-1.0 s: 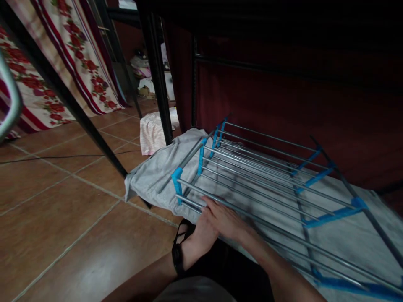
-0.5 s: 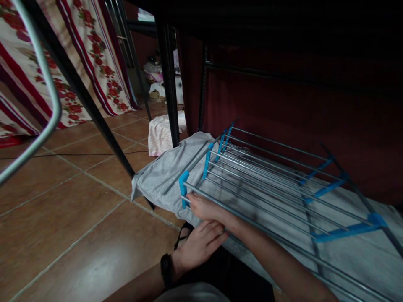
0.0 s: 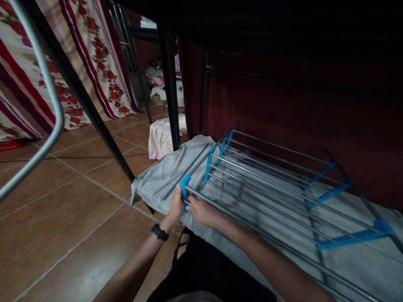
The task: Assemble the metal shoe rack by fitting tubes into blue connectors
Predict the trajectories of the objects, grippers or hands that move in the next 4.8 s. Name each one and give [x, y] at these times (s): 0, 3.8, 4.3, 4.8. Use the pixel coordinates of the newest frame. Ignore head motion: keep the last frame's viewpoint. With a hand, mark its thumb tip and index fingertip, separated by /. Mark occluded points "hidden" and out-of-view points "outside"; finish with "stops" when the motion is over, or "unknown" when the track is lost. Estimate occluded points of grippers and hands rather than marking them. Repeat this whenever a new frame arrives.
silver metal tube: [258, 245] [254, 229] [254, 229] hidden
right hand: [187, 208]/[186, 204] outside outside [309, 210]/[294, 203]

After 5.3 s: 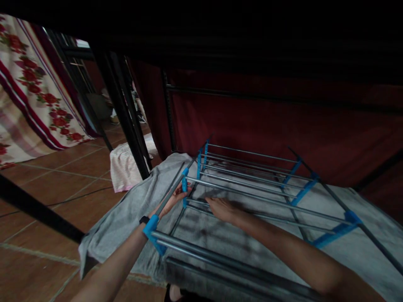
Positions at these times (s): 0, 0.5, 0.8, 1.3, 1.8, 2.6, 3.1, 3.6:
silver metal tube: [252, 214] [253, 209] [253, 208] [253, 209] [250, 212] [243, 202] [242, 206] [249, 207]
right hand: [214, 207]/[206, 203] [207, 198]/[206, 199] [207, 198]/[206, 199] [207, 199]/[207, 200] [205, 199]/[205, 200] [217, 200]/[214, 198] [216, 203]/[213, 201] [210, 202]/[210, 200]

